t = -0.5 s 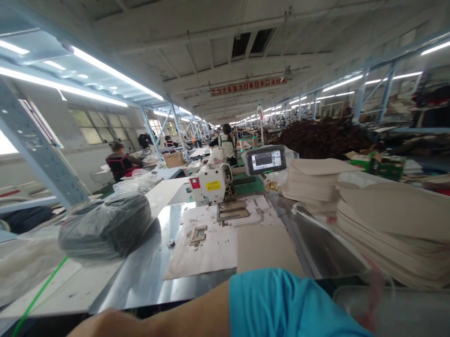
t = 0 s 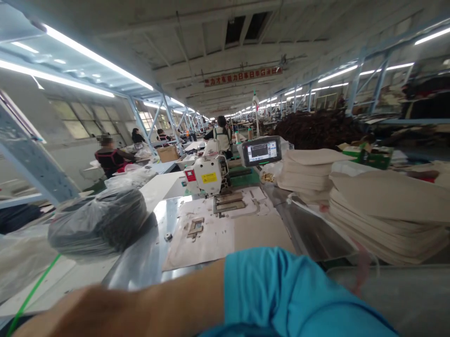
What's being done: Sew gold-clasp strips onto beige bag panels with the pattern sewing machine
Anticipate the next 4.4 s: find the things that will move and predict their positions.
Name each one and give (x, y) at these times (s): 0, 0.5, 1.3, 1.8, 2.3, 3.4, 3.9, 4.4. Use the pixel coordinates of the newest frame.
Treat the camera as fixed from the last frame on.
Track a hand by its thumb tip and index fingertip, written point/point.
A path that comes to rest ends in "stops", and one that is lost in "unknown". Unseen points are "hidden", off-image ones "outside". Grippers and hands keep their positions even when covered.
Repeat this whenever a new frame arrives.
thin beige sewing thread: hidden hidden hidden hidden hidden hidden (44, 296) (53, 304)

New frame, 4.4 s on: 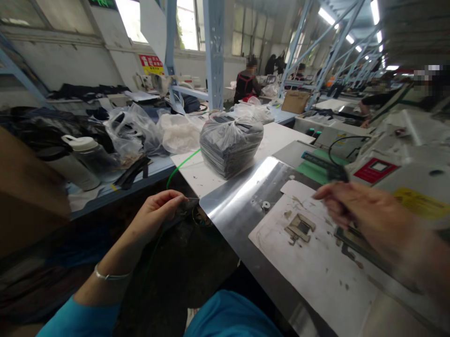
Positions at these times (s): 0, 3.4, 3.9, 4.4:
right hand: (320, 192)/(307, 200) outside outside outside

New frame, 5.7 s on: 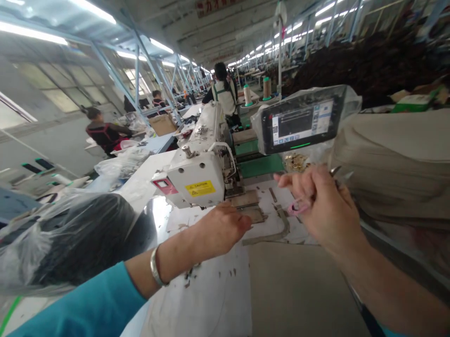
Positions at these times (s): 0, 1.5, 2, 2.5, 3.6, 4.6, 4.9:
small metal thread snips: (333, 172) (236, 186) (241, 188) (226, 207) (226, 220) (323, 258) (269, 227)
thin beige sewing thread: (263, 211) hidden hidden hidden hidden (271, 262) (238, 231)
left hand: (241, 228)/(239, 233) (226, 166)/(223, 174) unknown
right hand: (320, 163)/(314, 197) (226, 181)/(228, 194) (231, 185)/(235, 196) (222, 202)/(218, 210) (219, 215)/(219, 229) (293, 253)/(302, 265) (256, 231)/(257, 233)

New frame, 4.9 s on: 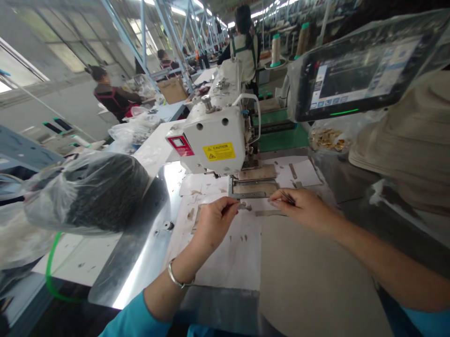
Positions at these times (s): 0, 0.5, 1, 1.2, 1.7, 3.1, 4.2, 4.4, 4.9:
small metal thread snips: (288, 200) (274, 199) (262, 199) (266, 196) (264, 171) (283, 212) hidden hidden (271, 163)
thin beige sewing thread: (253, 200) (253, 203) (253, 205) (253, 206) (241, 181) (263, 212) hidden hidden (232, 181)
left hand: (236, 205)/(239, 207) (239, 208)/(240, 210) (247, 209)/(246, 213) (248, 210)/(248, 213) (234, 187)/(236, 189) (264, 237)/(270, 235) (243, 205)/(246, 208) (241, 206)/(244, 209) (233, 190)/(236, 188)
right hand: (273, 202)/(273, 205) (261, 205)/(260, 207) (261, 203)/(259, 206) (253, 205)/(256, 208) (247, 178)/(253, 178) (277, 227)/(278, 230) (351, 117)/(341, 112) (359, 115)/(348, 109) (261, 169)/(257, 169)

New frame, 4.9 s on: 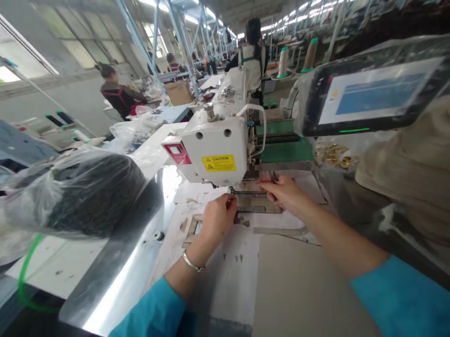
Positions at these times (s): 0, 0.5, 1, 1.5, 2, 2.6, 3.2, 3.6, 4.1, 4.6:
small metal thread snips: (274, 177) (252, 184) stops
right hand: (262, 183)/(259, 182) (242, 189)/(240, 190) (244, 193)/(239, 190) (243, 192)/(242, 193) (242, 190)/(241, 192) (242, 190)/(240, 192) stops

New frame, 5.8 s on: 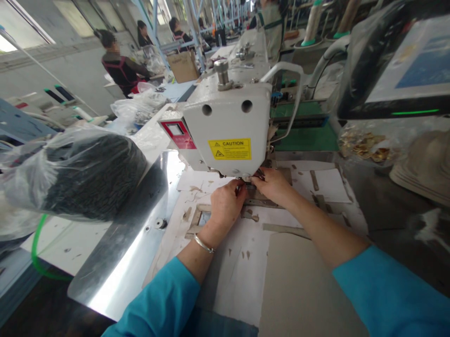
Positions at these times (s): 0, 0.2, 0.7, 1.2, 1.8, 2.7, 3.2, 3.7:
small metal thread snips: (260, 174) (269, 174) (262, 192) hidden hidden (261, 172) stops
thin beige sewing thread: hidden (244, 184) (248, 195) hidden hidden hidden hidden hidden
left hand: (241, 188)/(242, 185) (239, 191)/(242, 187) (243, 199)/(245, 195) (247, 197)/(250, 198) (249, 197)/(252, 198) (241, 187)/(242, 186) stops
right hand: (254, 178)/(249, 178) (260, 180)/(256, 179) (254, 201)/(251, 204) (272, 196)/(275, 188) (268, 193)/(270, 192) (248, 179)/(252, 182) stops

